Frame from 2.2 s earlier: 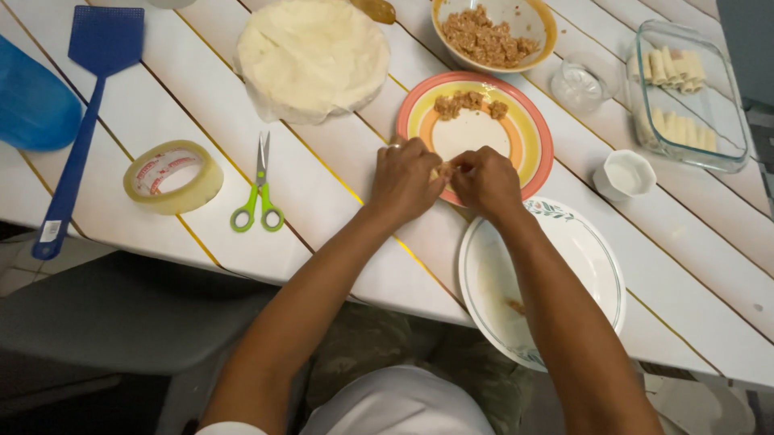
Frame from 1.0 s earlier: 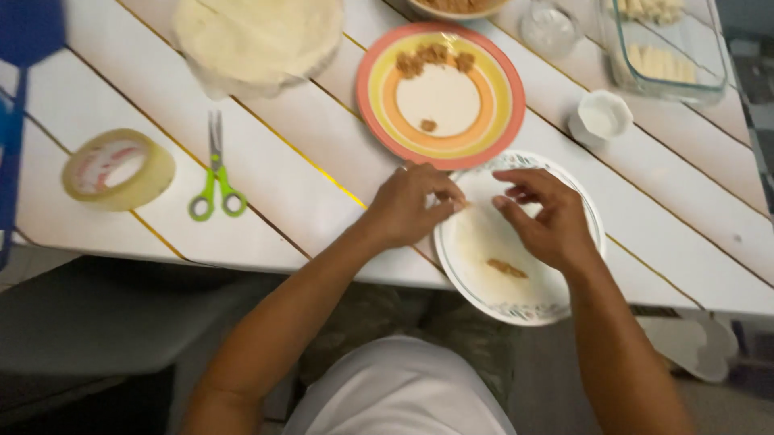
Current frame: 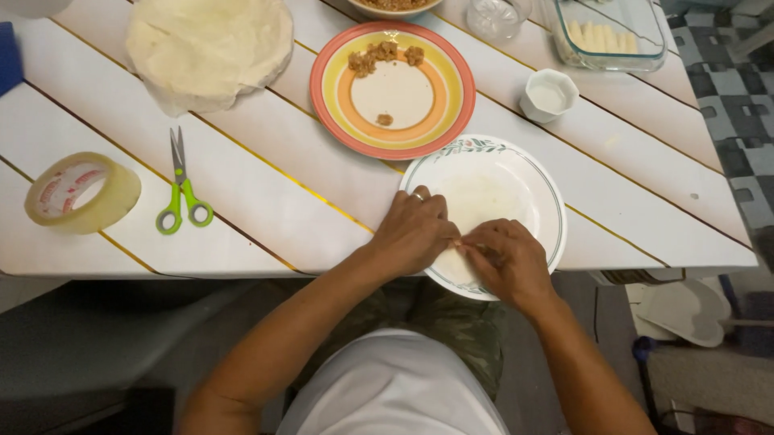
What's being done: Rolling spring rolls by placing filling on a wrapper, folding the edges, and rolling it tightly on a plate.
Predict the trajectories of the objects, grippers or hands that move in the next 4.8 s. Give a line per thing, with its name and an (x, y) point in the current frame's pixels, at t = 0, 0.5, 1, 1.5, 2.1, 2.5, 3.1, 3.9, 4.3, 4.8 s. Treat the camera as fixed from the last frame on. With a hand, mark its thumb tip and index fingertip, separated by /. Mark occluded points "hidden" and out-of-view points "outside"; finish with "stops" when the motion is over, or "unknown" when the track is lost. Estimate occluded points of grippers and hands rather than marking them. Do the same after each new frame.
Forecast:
left hand: (453, 241)/(453, 241) (452, 244)/(450, 241) (452, 246)/(451, 237) (458, 244)/(454, 240) (452, 243)/(457, 226) (444, 231)/(454, 221) (455, 246)/(455, 240) (457, 248)/(454, 241) (456, 246)/(457, 238) (431, 220)/(442, 209)
right hand: (463, 251)/(461, 243) (459, 253)/(460, 238) (464, 256)/(467, 237) (465, 256)/(464, 242) (464, 250)/(466, 241) (467, 251)/(458, 243) (462, 252)/(462, 243) (505, 254)/(492, 243) (497, 260)/(489, 241) (558, 232)/(553, 214)

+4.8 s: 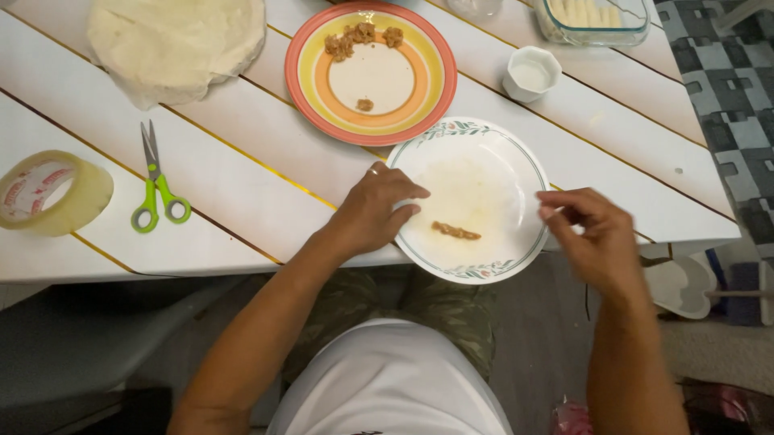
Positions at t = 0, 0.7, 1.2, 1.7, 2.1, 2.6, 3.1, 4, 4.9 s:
left hand: (416, 207)/(427, 195) (429, 230)/(432, 223) (434, 234)/(434, 227) (430, 238)/(432, 224) (412, 213)/(426, 193) (404, 219)/(415, 205) (401, 225)/(406, 209) (442, 228)/(460, 207) (443, 217)/(457, 202)
right hand: (544, 214)/(538, 197) (450, 240)/(442, 217) (448, 242)/(444, 227) (451, 240)/(448, 217) (511, 227)/(517, 200) (485, 245)/(481, 220) (466, 268)/(465, 249) (478, 239)/(479, 225) (464, 237)/(451, 228)

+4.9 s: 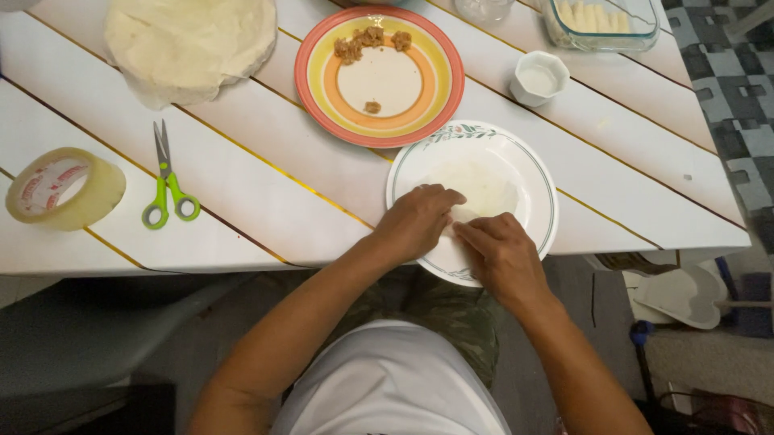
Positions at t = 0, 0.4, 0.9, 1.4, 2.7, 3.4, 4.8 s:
thin spring roll wrapper: (475, 198) (471, 197) (470, 199) (470, 201) (467, 204) (466, 205) (449, 199)
left hand: (447, 217)/(461, 203) (450, 219)/(454, 215) (448, 230)/(443, 230) (443, 234)/(441, 233) (457, 238)/(459, 235) stops
right hand: (468, 238)/(455, 228) (466, 238)/(458, 229) (466, 240)/(459, 231) (475, 243)/(468, 234) (503, 210)/(521, 179) (493, 239)/(510, 191) (476, 241)/(501, 191)

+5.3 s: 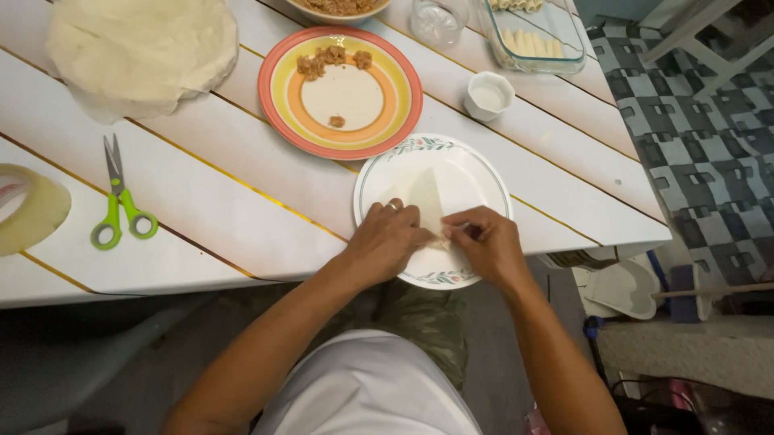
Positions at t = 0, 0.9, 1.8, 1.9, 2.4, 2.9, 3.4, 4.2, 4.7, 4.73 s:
left hand: (422, 242)/(427, 242) (424, 245)/(430, 242) (426, 240)/(426, 239) (425, 239)/(426, 239) (422, 241)/(435, 226) (424, 239)/(432, 240) (424, 242)/(430, 241) (421, 241)/(437, 232) (423, 242)/(434, 240) (423, 241)/(434, 240)
right hand: (448, 233)/(446, 220) (445, 225)/(445, 213) (445, 216)/(447, 208) (443, 213)/(442, 205) (441, 214)/(448, 201) (445, 209)/(444, 205) (453, 207)/(450, 195) (443, 224)/(442, 216) (445, 207)/(443, 196) (445, 207)/(442, 197)

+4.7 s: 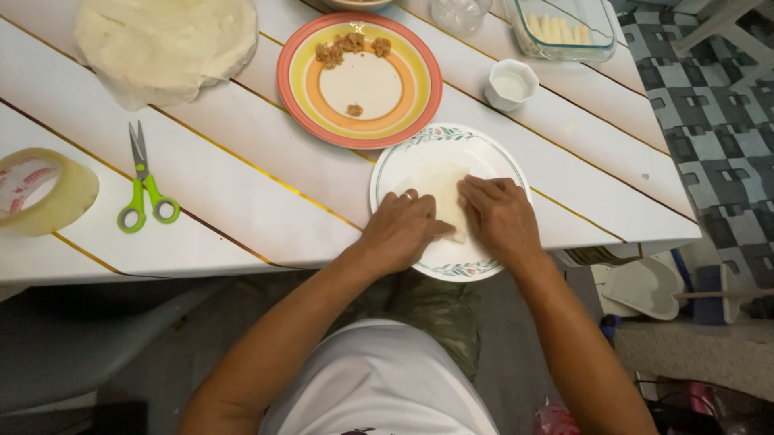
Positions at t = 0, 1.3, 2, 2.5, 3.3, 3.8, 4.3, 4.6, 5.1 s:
left hand: (437, 233)/(449, 232) (440, 236)/(451, 234) (409, 234)/(420, 219) (408, 227)/(411, 225) (406, 220)/(411, 220) (406, 222)/(413, 222) (429, 231)/(438, 225) (420, 227)/(419, 187) (424, 223)/(434, 185)
right hand: (461, 199)/(458, 188) (463, 238)/(452, 227) (446, 239)/(439, 229) (443, 239)/(436, 227) (444, 239)/(427, 226) (447, 239)/(427, 226) (445, 237)/(437, 220) (446, 226)/(441, 221) (450, 209)/(446, 216)

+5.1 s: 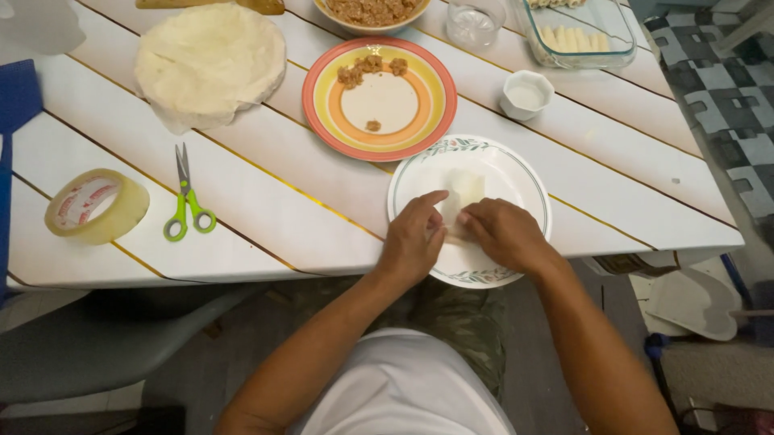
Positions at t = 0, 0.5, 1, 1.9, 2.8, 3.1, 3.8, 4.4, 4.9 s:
left hand: (439, 230)/(447, 192) (449, 244)/(451, 206) (452, 264)/(453, 239) (454, 259)/(458, 228) (456, 253)/(459, 220) (456, 255)/(458, 219) (458, 253)/(468, 221) stops
right hand: (464, 216)/(461, 223) (460, 209)/(462, 220) (461, 213)/(461, 213) (476, 217)/(474, 185) (491, 226)/(485, 206) (483, 235)/(477, 227) (479, 232)/(475, 212) (472, 209)/(455, 196) (470, 216)/(463, 182)

